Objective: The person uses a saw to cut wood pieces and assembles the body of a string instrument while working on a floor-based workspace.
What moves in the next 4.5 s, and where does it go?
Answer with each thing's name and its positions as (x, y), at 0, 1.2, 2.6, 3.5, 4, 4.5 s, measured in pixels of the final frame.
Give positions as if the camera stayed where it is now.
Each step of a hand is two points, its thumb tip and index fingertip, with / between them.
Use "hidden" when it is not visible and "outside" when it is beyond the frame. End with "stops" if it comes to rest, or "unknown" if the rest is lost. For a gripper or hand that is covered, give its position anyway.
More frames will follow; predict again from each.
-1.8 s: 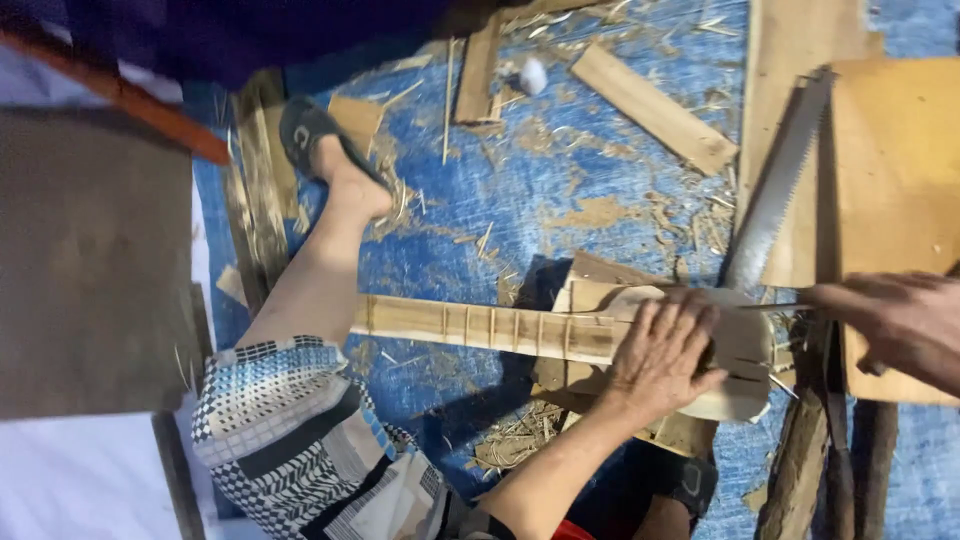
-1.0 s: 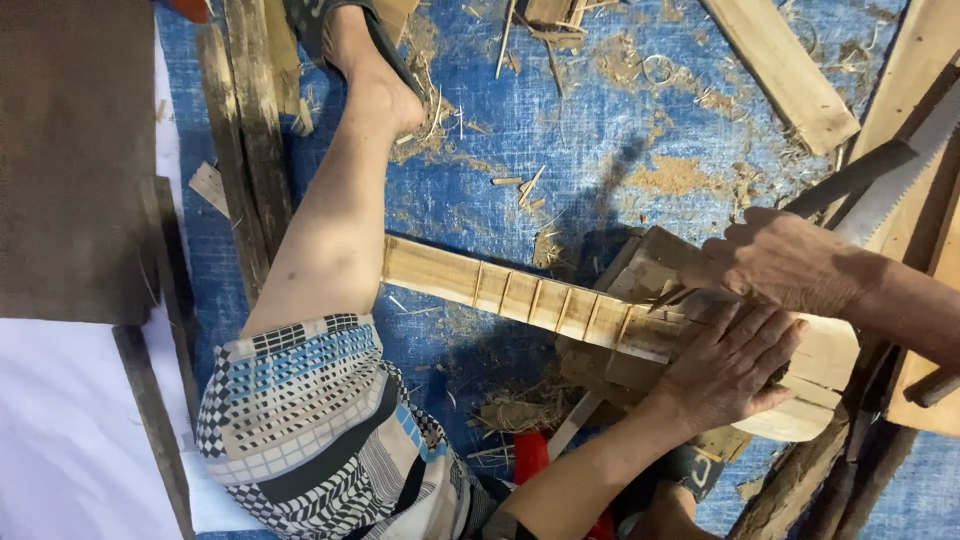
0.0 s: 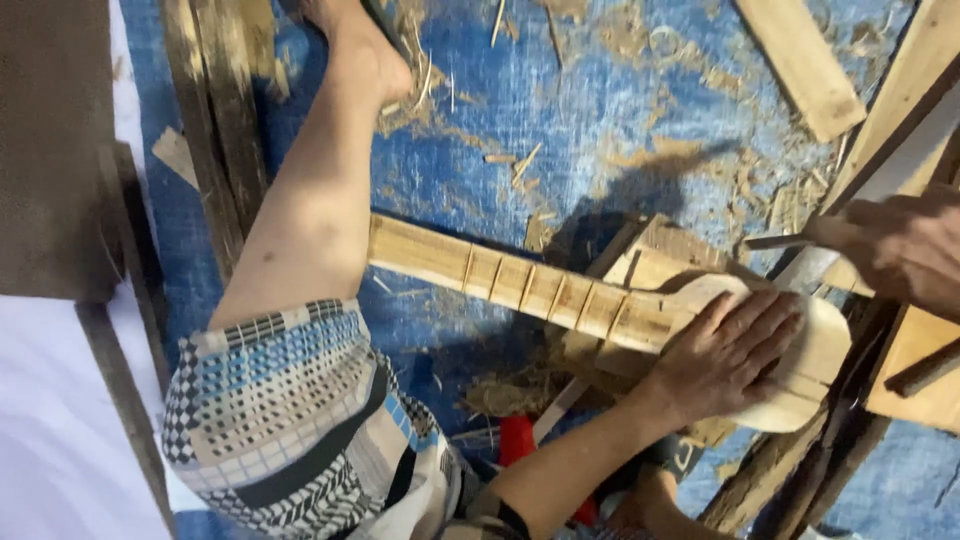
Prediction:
guitar-shaped wooden piece with fretted neck: (612, 314) (613, 319) (591, 314) (604, 314) (601, 321) (607, 308)
long dark metal carving blade: (878, 233) (857, 241) (865, 368) (844, 334) (894, 228) outside
left hand: (787, 391)/(802, 315) (785, 371)/(808, 322) (756, 380)/(774, 321) (770, 380)/(778, 330) (769, 378)/(768, 333) (787, 373)/(781, 330)
right hand: (843, 241)/(820, 229) (797, 269)/(833, 274) (776, 324)/(778, 308) (782, 294)/(780, 280) (829, 301)/(834, 293) (909, 290)/(887, 255)

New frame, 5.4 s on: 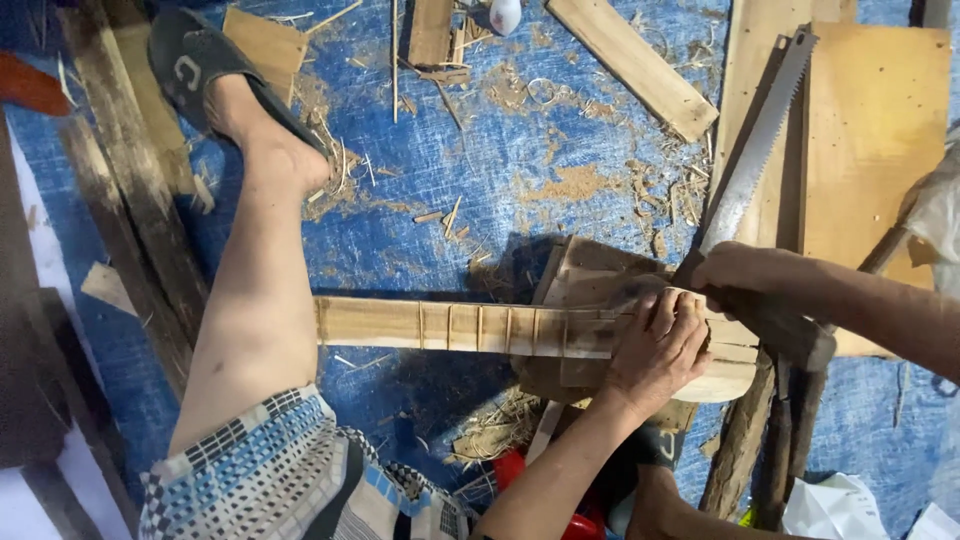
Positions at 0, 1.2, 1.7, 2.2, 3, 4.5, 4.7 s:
long dark metal carving blade: (753, 310) (764, 322) (767, 356) (744, 325) (674, 290) (693, 287) (691, 288)
left hand: (709, 346)/(699, 308) (699, 347)/(690, 324) (688, 350)/(691, 313) (686, 357)/(690, 316) (683, 343)/(675, 326) (656, 326)/(670, 319) (670, 344)/(671, 339)
right hand: (702, 289)/(710, 300) (713, 304)/(721, 315) (700, 309)/(707, 299) (682, 294)/(689, 278) (629, 317)/(630, 321) (648, 325)/(669, 335) (636, 319)/(620, 315)

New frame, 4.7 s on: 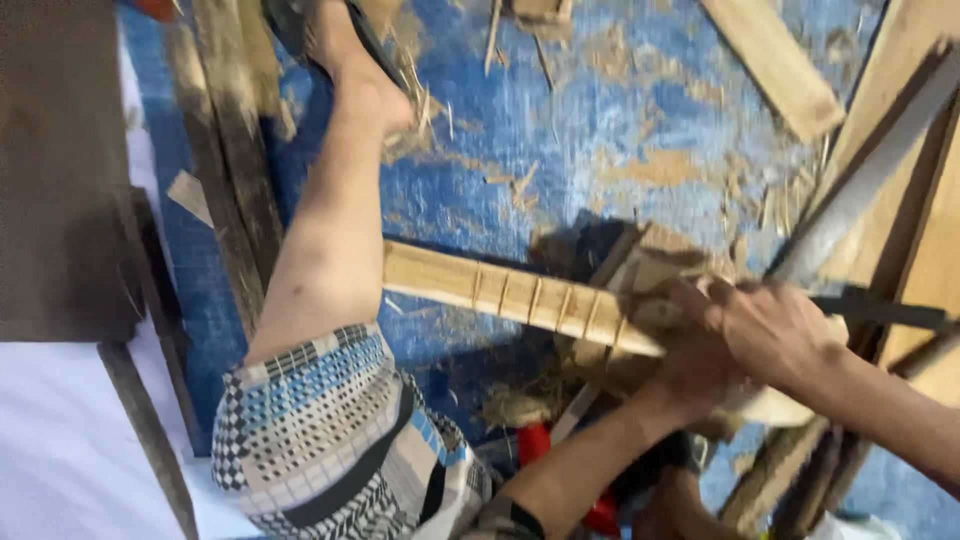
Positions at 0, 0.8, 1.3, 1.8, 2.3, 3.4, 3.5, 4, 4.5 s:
guitar-shaped wooden piece with fretted neck: (607, 320) (609, 322) (619, 320) (622, 317) (620, 310) (631, 296) (633, 293) (619, 299) (619, 315)
long dark metal carving blade: (802, 305) (793, 287) (870, 218) (871, 213) (913, 239) (857, 309) (877, 301) (854, 330) (807, 335)
left hand: (760, 359)/(761, 354) (771, 353)/(777, 347) (775, 357)/(781, 329) (783, 358)/(781, 323) (789, 353)/(791, 311) (804, 345)/(793, 312) (803, 346)/(798, 305) (783, 344)/(782, 302) (770, 345)/(770, 322)
right hand: (729, 326)/(709, 319) (745, 318)/(759, 331) (831, 257)/(755, 255) (824, 240)/(809, 242) (869, 247)/(843, 234) (789, 284)/(793, 266) (808, 278)/(817, 262) (796, 283)/(792, 295) (807, 268)/(819, 274)

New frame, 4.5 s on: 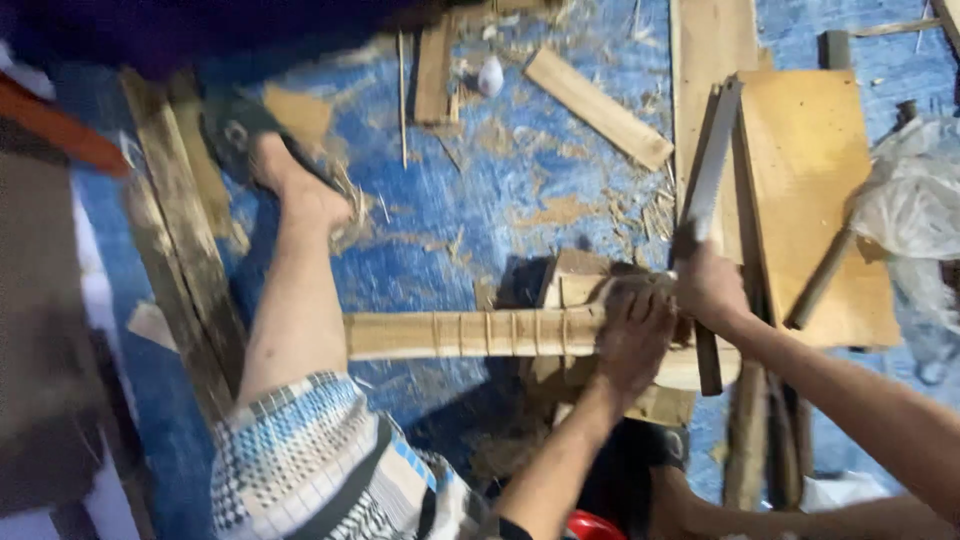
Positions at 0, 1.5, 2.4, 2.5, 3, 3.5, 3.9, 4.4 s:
guitar-shaped wooden piece with fretted neck: (552, 332) (568, 312) (572, 310) (572, 306) (573, 307) (575, 306) (570, 302) (561, 303)
long dark metal carving blade: (701, 312) (700, 468) (658, 452) (663, 446) (661, 444) (676, 443) (692, 441) (693, 428)
left hand: (672, 324)/(664, 305) (671, 352)/(696, 279) (675, 348)/(700, 264) (677, 343)/(700, 260) (677, 341)/(701, 259) (676, 337)/(699, 256) (675, 341)/(692, 254) (664, 340)/(687, 252)
right hand: (681, 259)/(693, 262) (679, 438)/(689, 427) (647, 412)/(662, 408) (647, 413)/(662, 406) (647, 404)/(663, 400) (658, 419)/(665, 408) (679, 418)/(680, 413) (686, 411)/(681, 400)

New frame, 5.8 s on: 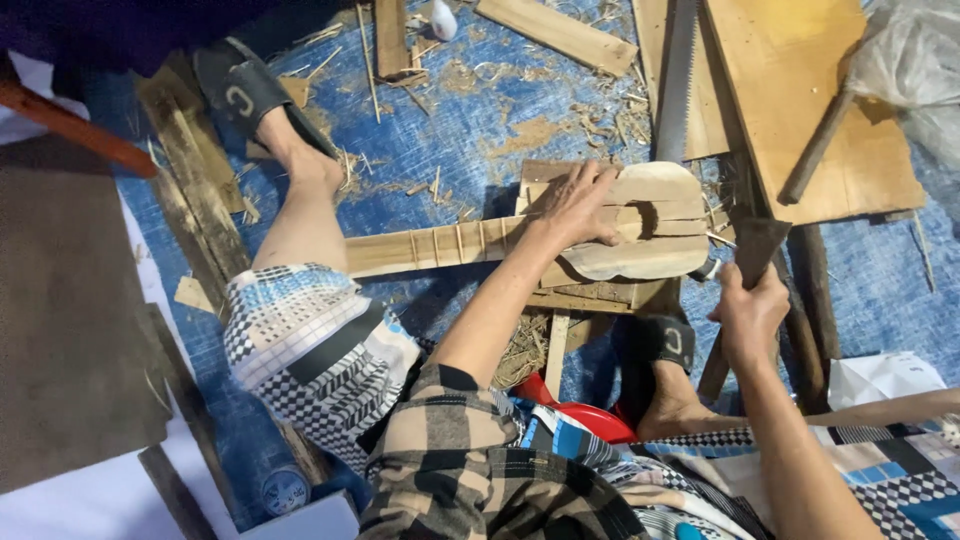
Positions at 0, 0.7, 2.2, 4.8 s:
guitar-shaped wooden piece with fretted neck: (518, 237) (527, 236) (499, 249) (432, 152)
long dark metal carving blade: (738, 307) (719, 295) (621, 338) hidden
left hand: (615, 248)/(615, 176) (608, 235)/(617, 180) (603, 240)/(604, 195) (458, 155)/(443, 131)
right hand: (723, 264)/(726, 271) (708, 258)/(712, 269) (614, 326)/(610, 314) unknown

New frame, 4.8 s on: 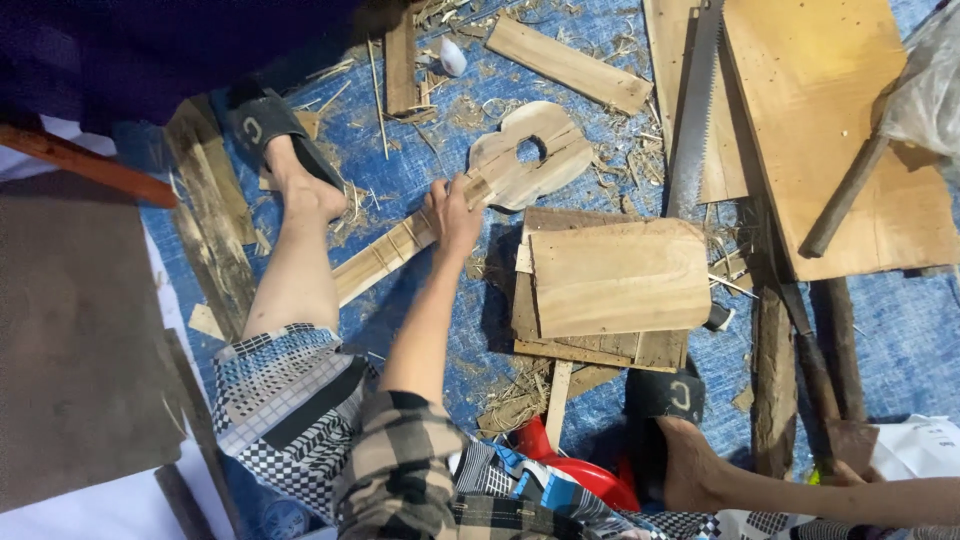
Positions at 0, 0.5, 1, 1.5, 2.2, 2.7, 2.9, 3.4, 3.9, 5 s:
long dark metal carving blade: hidden (743, 367) (731, 432) stops
wide pale wooden board with cut corners: (619, 279) (619, 279) (601, 297) (628, 313) (676, 340) (670, 347) (662, 347) (647, 344) (585, 320) (566, 294)
left hand: (476, 207)/(461, 182) (487, 286)/(482, 275) (515, 298)/(498, 289) (546, 304)/(537, 275) (586, 331)/(579, 293) (582, 323)/(580, 290) (570, 315)/(575, 286) (553, 295)/(568, 277) (538, 288)/(523, 282) (484, 290)/(478, 277)

